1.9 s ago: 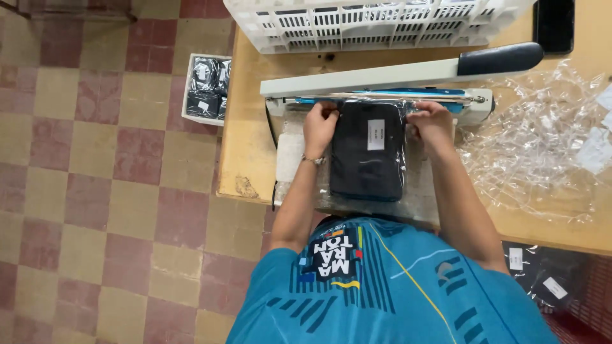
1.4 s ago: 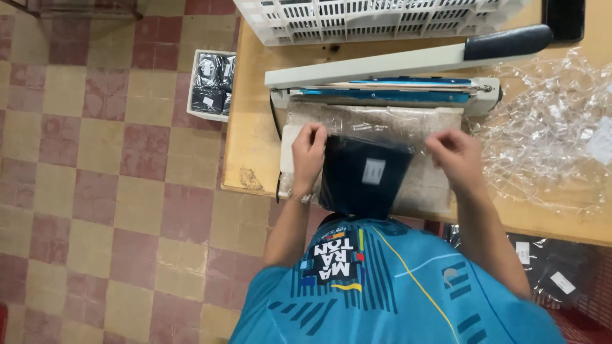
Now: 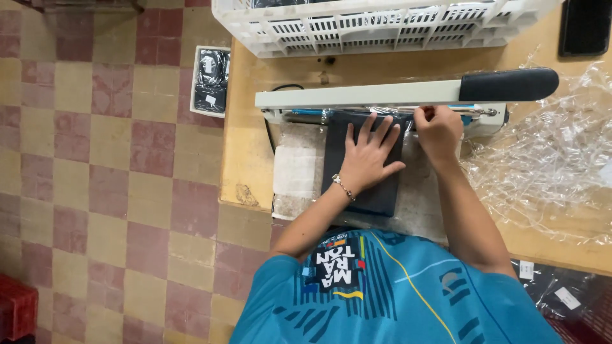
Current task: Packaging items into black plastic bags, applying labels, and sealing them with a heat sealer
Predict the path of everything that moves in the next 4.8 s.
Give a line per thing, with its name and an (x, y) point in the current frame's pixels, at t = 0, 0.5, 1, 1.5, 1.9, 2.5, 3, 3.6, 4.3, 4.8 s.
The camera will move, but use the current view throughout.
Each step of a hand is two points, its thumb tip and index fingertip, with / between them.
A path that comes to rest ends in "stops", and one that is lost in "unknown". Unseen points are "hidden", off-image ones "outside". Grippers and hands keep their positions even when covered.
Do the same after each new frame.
heat sealer lever with black handle: (394, 94) (391, 96) (384, 105) stops
left hand: (404, 164)/(397, 128) (405, 168)/(399, 126) (405, 168)/(398, 128) (405, 170)/(399, 128) (362, 176)/(350, 150) (324, 181)/(324, 186) (351, 160)/(344, 158) (349, 154)/(348, 144) (352, 148)/(348, 144) (353, 150)/(347, 143)
right hand: (421, 110)/(425, 113) (384, 77)/(402, 81) (387, 86)/(406, 91) (386, 89)/(405, 94) (381, 97)/(403, 97) (379, 100)/(402, 97) stops

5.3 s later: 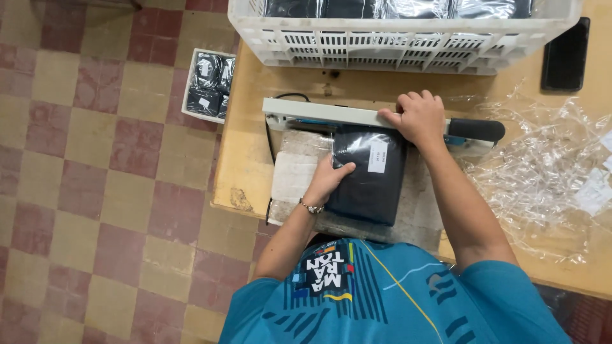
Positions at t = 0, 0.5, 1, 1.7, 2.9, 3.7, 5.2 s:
black item in clear plastic bag with white label: (365, 176) (368, 178) (366, 177) (371, 175) (371, 178) (362, 178) (399, 226)
heat sealer lever with black handle: (382, 118) (382, 119) (380, 119) (393, 113) (386, 110) (390, 103) (398, 110)
left hand: (360, 163)/(352, 155) (367, 167)/(357, 157) (364, 166)/(356, 157) (359, 172)/(355, 160) (364, 182)/(355, 172) (403, 120)/(406, 99) (357, 182)/(360, 187)
right hand: (378, 111)/(402, 111) (378, 111)/(401, 112) (378, 109)/(401, 111) (394, 94)/(405, 98) (408, 123)/(411, 116) (415, 139)/(405, 143) (374, 167)/(377, 171)

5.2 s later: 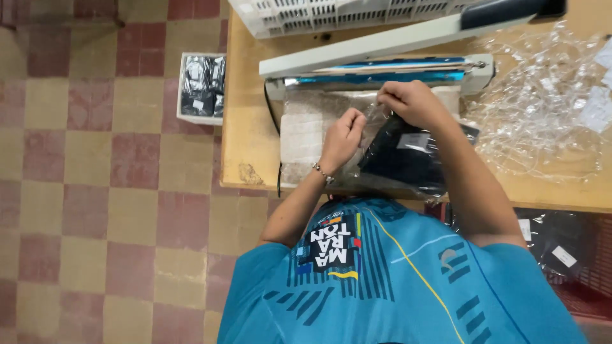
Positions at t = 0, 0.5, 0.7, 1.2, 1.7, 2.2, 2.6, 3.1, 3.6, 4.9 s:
black item in clear plastic bag with white label: (411, 155) (394, 155) (393, 155) (376, 139) (371, 128) (371, 127) (372, 119) (375, 122) stops
heat sealer lever with black handle: (392, 41) (392, 41) (392, 41) (392, 41) (392, 41) (392, 41) (392, 41) (390, 59) (394, 60) (380, 69)
left hand: (363, 117)/(367, 123) (339, 112)/(342, 119) (340, 112)/(342, 119) (331, 93)/(331, 97) (329, 75)/(320, 85) (410, 114)/(396, 79) (408, 114)/(395, 78) (407, 116)/(396, 79) (337, 39)/(343, 39) (409, 124)/(406, 90)
right hand: (378, 98)/(382, 103) (354, 99)/(357, 103) (355, 98)/(357, 101) (411, 79)/(409, 82) (416, 73)/(415, 72) (413, 72)/(418, 84) (411, 73)/(419, 81) (389, 32)/(408, 39) (401, 38)/(407, 39) (387, 45)/(405, 54)

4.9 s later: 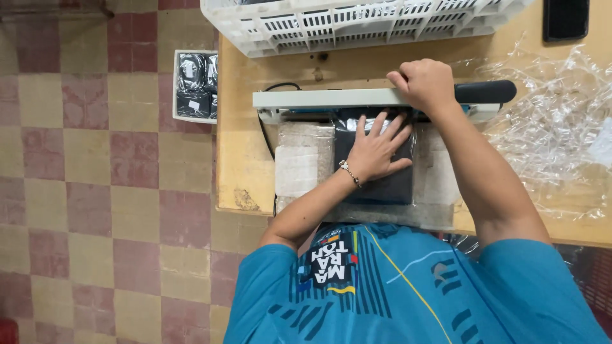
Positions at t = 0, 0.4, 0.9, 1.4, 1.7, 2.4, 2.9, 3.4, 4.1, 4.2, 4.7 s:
black item in clear plastic bag with white label: (373, 160) (375, 158) (360, 165) (363, 162) (367, 163) (367, 159) (367, 161) (365, 159) (361, 159) (356, 159) (350, 184)
left hand: (412, 162)/(409, 126) (401, 159)/(396, 132) (332, 159)/(327, 164) (362, 156)/(350, 152) (366, 151)/(358, 148) (368, 148)/(352, 150) (361, 149)/(352, 144) (358, 147)/(351, 143) (348, 150)/(343, 139) (342, 152)/(337, 142) (333, 196)/(328, 173)
right hand: (390, 73)/(410, 82) (386, 80)/(406, 83) (373, 91)/(401, 79) (371, 93)/(395, 80) (370, 94)/(394, 81) (371, 95)/(397, 81) (373, 95)/(400, 86) (374, 93)/(402, 86) (375, 92)/(405, 86) (375, 92)/(405, 86) (381, 90)/(407, 84)

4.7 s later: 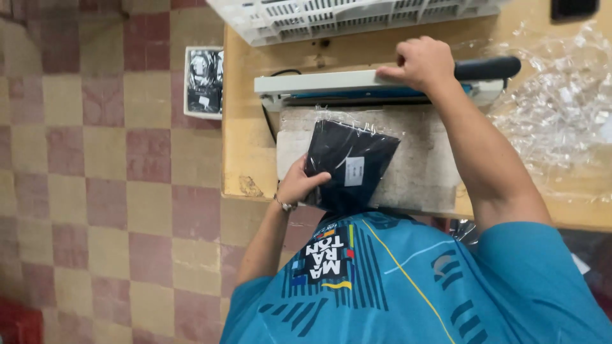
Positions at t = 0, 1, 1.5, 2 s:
black item in clear plastic bag with white label: (348, 165) (518, 280) outside hidden
heat sealer lever with black handle: (384, 76) (402, 74) stops
left hand: (330, 176)/(326, 155) (511, 221)/(502, 222) (496, 212)/(488, 219) (416, 215)/(413, 214)
right hand: (378, 71)/(404, 65) (514, 304)/(529, 297) outside (476, 128)/(496, 95)

